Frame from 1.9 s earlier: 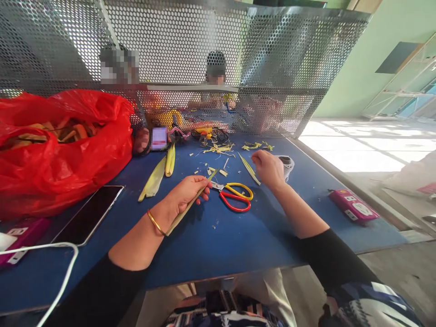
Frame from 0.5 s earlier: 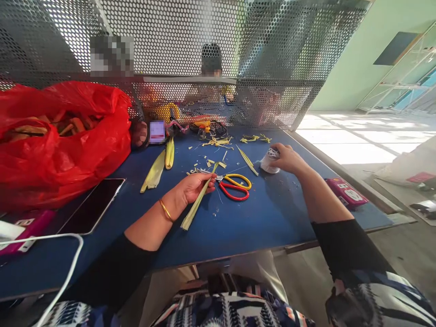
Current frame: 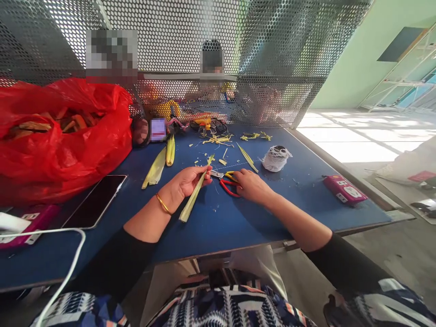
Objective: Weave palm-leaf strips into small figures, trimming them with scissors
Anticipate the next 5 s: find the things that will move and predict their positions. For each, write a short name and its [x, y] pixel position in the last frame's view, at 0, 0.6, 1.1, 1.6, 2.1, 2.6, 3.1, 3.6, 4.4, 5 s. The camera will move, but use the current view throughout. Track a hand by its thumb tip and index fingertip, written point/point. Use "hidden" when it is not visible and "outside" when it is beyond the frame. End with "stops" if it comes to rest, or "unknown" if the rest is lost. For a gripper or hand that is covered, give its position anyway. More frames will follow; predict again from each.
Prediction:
bundle of palm-leaf strips: [196, 191] [197, 192] [197, 191] [192, 183] [194, 183] [193, 184] [215, 162] [207, 162] [207, 160] [216, 167]
scissors with red and yellow handles: [226, 181] [274, 193] [262, 182] [263, 196] [257, 196] stops
right hand: [240, 187]/[232, 180] [271, 188]/[266, 195] [253, 177]/[256, 185] [247, 180]/[248, 183] [213, 163]/[216, 168] [217, 159]/[221, 164] [215, 158]/[219, 164] [211, 169]/[211, 177] [210, 168]/[214, 174] [211, 162]/[217, 169]

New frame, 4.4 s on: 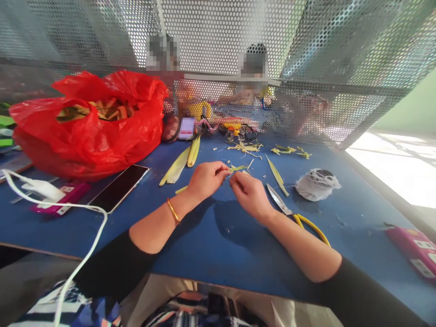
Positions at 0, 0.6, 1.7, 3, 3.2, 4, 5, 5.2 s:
bundle of palm-leaf strips: [230, 171] [239, 182] [232, 172] [216, 188] [205, 200] [218, 204] [221, 208] [222, 209]
left hand: [228, 172]/[229, 176] [234, 182]/[235, 186] [226, 173]/[231, 175] [236, 181]/[233, 183] [232, 177]/[229, 180] [229, 178]/[232, 179] [230, 180]/[236, 181] [230, 181]/[235, 181]
right hand: [232, 181]/[236, 190] [234, 175]/[240, 183] [230, 179]/[231, 187] [233, 179]/[236, 187] [232, 182]/[238, 191] [226, 184]/[229, 190] [227, 189]/[224, 187] [226, 187]/[228, 191]

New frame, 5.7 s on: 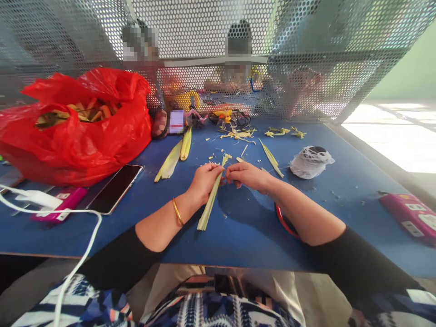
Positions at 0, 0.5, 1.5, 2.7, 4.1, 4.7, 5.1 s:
bundle of palm-leaf strips: [213, 195] [220, 209] [221, 215] [219, 218] stops
left hand: [223, 169]/[223, 170] [223, 179]/[224, 176] [230, 179]/[227, 181] [231, 178]/[228, 185] [231, 178]/[231, 179] [235, 177]/[231, 180] [230, 173]/[231, 179]
right hand: [227, 178]/[229, 183] [228, 174]/[234, 178] [225, 180]/[227, 180] [227, 172]/[224, 169] [227, 169]/[232, 172] [227, 169]/[231, 165] [229, 167]/[232, 163]

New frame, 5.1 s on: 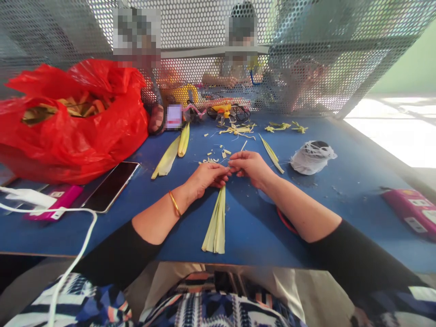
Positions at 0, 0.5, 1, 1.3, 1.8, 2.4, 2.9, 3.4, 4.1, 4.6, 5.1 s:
bundle of palm-leaf strips: [218, 215] [218, 213] [218, 212] [218, 213] [217, 212] [217, 213] [217, 214] [216, 213] [205, 206] [204, 205] [203, 202]
left hand: [229, 170]/[230, 175] [227, 166]/[229, 170] [226, 166]/[228, 168] [226, 167]/[227, 169] [227, 165]/[226, 166] [227, 173]/[227, 171] [226, 176]/[225, 174] [217, 172]/[220, 172] [220, 169]/[222, 172] [219, 170]/[219, 172] [205, 164]/[207, 169]
right hand: [228, 164]/[232, 159] [229, 160]/[231, 154] [229, 164]/[228, 162] [224, 166]/[225, 167] [224, 169]/[232, 172] [232, 170]/[222, 159] [230, 178]/[218, 172] [223, 176]/[219, 172] [223, 173]/[222, 173] [225, 172]/[226, 173] [231, 179]/[230, 180]

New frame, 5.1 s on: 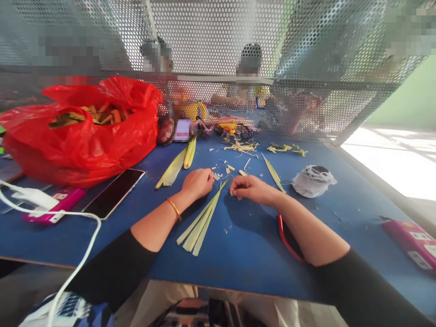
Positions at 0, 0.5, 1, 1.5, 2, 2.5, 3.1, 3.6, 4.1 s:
left hand: [209, 179]/[211, 184] [218, 176]/[218, 179] [219, 179]/[219, 184] [219, 180]/[218, 186] [226, 186]/[224, 190] [226, 191]/[226, 194] [227, 185]/[227, 189] [228, 187]/[226, 186] [229, 190]/[226, 187]
right hand: [234, 196]/[233, 197] [228, 194]/[227, 194] [233, 197]/[230, 198] [234, 197]/[231, 199] [230, 186]/[230, 187] [228, 184]/[229, 185] [223, 190]/[228, 191] [225, 193]/[232, 195] [231, 186]/[224, 175]

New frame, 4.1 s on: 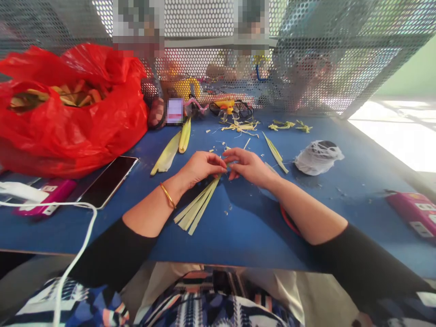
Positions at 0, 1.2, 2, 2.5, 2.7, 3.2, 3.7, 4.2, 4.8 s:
bundle of palm-leaf strips: [202, 200] [204, 196] [205, 194] [203, 188] [201, 192] [203, 194] [205, 193] [210, 181] [204, 165]
left hand: [228, 171]/[225, 169] [225, 164]/[225, 165] [225, 165]/[224, 165] [215, 161]/[216, 166] [214, 161]/[215, 166] [223, 160]/[220, 164] [226, 152]/[225, 156] [235, 170]/[232, 168] [228, 152]/[221, 157]
right hand: [231, 167]/[223, 156] [224, 169]/[226, 170] [228, 166]/[227, 166] [235, 163]/[234, 165] [229, 169]/[229, 169] [227, 169]/[228, 167] [226, 167]/[222, 161] [237, 155]/[233, 155] [242, 182]/[233, 174]

